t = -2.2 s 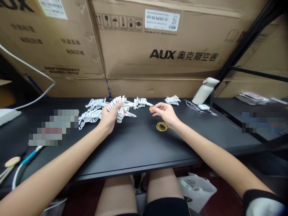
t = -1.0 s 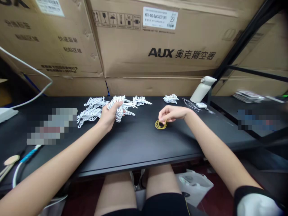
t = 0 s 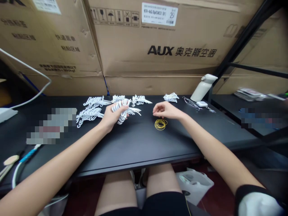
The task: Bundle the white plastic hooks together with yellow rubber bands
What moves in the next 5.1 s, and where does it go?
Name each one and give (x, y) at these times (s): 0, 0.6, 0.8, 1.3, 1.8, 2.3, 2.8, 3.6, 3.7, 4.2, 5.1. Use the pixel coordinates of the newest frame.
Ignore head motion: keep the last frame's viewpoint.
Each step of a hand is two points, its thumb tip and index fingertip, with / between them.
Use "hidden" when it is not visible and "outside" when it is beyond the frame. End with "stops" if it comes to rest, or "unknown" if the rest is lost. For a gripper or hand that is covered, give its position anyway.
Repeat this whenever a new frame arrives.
bundle of white plastic hooks: (123, 110) (131, 119) (131, 119) (131, 120) (131, 120) (131, 120) (132, 121) (136, 117) (137, 116) (142, 109) (145, 110)
left hand: (129, 107)/(127, 108) (140, 117)/(138, 114) (141, 117)/(139, 116) (139, 116)/(138, 117) (139, 117)/(138, 118) (140, 117)/(137, 118) (140, 116)/(139, 116) (138, 114)/(136, 108) (138, 114)/(136, 107) (139, 118)/(138, 111) (141, 123)/(142, 115)
right hand: (153, 116)/(154, 115) (138, 122)/(138, 120) (139, 122)/(138, 121) (139, 121)/(138, 123) (140, 120)/(139, 122) (140, 122)/(139, 123) (139, 125)/(140, 125) (142, 120)/(144, 122) (143, 118)/(145, 120) (148, 111)/(148, 112) (164, 104)/(166, 96)

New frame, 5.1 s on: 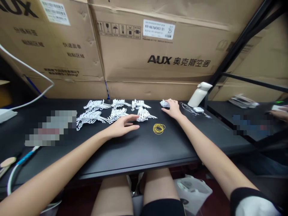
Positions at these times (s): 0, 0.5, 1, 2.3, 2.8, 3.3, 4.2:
bundle of white plastic hooks: (166, 104) (165, 108) (168, 102) (140, 119) (138, 118) (137, 120) (140, 123)
left hand: (140, 127)/(141, 119) (140, 127)/(141, 119) (137, 122)/(136, 116) (141, 126)/(134, 127) (138, 124)/(131, 121) (143, 131)/(144, 126) (146, 135)/(144, 136)
right hand: (162, 109)/(164, 102) (159, 110)/(163, 104) (170, 96)/(167, 97) (143, 113)/(141, 117) (141, 117)/(141, 117) (143, 116)/(140, 113) (140, 124)/(142, 128)

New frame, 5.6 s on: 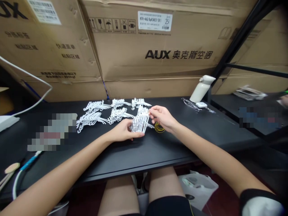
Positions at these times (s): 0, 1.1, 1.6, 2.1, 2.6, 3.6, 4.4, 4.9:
bundle of white plastic hooks: (140, 124) (134, 127) (133, 125) (132, 124) (132, 124) (131, 124) (130, 123) (125, 118)
yellow rubber band: hidden (143, 126) (144, 127) (145, 128) (141, 128) (141, 128) (141, 123) (173, 131)
left hand: (145, 136)/(140, 133) (142, 132)/(140, 130) (140, 127)/(140, 126) (139, 126)/(139, 126) (139, 125)/(139, 128) (138, 123)/(139, 127) (134, 120)/(137, 122) (128, 115)/(137, 113)
right hand: (147, 110)/(151, 113) (143, 119)/(145, 121) (144, 115)/(144, 118) (143, 117)/(144, 121) (141, 125)/(141, 126) (140, 123)/(140, 126) (143, 120)/(145, 124) (166, 131)/(166, 130)

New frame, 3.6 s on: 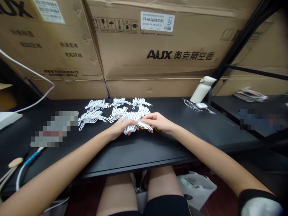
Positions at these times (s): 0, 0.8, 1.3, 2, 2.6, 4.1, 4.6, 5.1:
bundle of white plastic hooks: (132, 122) (131, 121) (126, 117) stops
yellow rubber band: (141, 127) (141, 122) (172, 130) (148, 123) (147, 122) (157, 126) stops
left hand: (138, 122)/(139, 126) (134, 119)/(138, 121) (129, 114)/(137, 112) stops
right hand: (141, 122)/(140, 125) (143, 119)/(145, 123) (166, 130)/(165, 129) (146, 119)/(148, 115) (145, 118)/(147, 117) (151, 125)/(153, 123) (156, 123)/(156, 121) (157, 124)/(156, 124)

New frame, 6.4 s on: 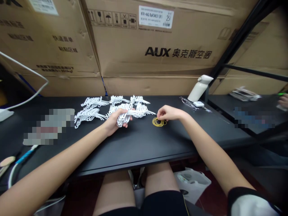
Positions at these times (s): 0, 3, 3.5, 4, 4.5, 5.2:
bundle of white plastic hooks: (125, 116) (88, 134) (88, 133) (90, 130) (79, 132) (79, 132)
left hand: (128, 111)/(134, 112) (91, 129)/(88, 126) (80, 121)/(80, 121) (97, 133)/(100, 125) (116, 108)/(114, 104) (124, 114)/(123, 106)
right hand: (159, 121)/(159, 121) (161, 109)/(163, 105) (160, 110)/(162, 108) stops

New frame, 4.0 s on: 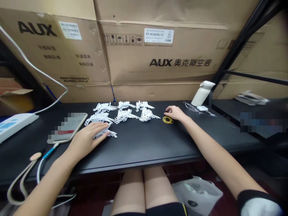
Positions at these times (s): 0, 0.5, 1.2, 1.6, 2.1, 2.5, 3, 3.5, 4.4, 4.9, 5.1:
bundle of white plastic hooks: (102, 131) (93, 133) stops
left hand: (108, 134)/(111, 127) (125, 111)/(123, 108) (131, 118)/(130, 110) (131, 119)/(132, 113) (126, 116)/(128, 114) (127, 116)/(128, 116) (129, 115)/(128, 116) (128, 115)/(132, 113) (128, 117)/(130, 112) (132, 119)/(131, 111) (130, 118)/(129, 113)
right hand: (165, 114)/(166, 113) (165, 114)/(166, 113) (164, 114)/(164, 113) (164, 112)/(164, 112) (161, 109)/(161, 111) (159, 111)/(158, 113) (157, 111)/(156, 113) (155, 116)/(152, 115) (136, 111)/(135, 114) (137, 111)/(138, 114) (139, 109)/(140, 112)

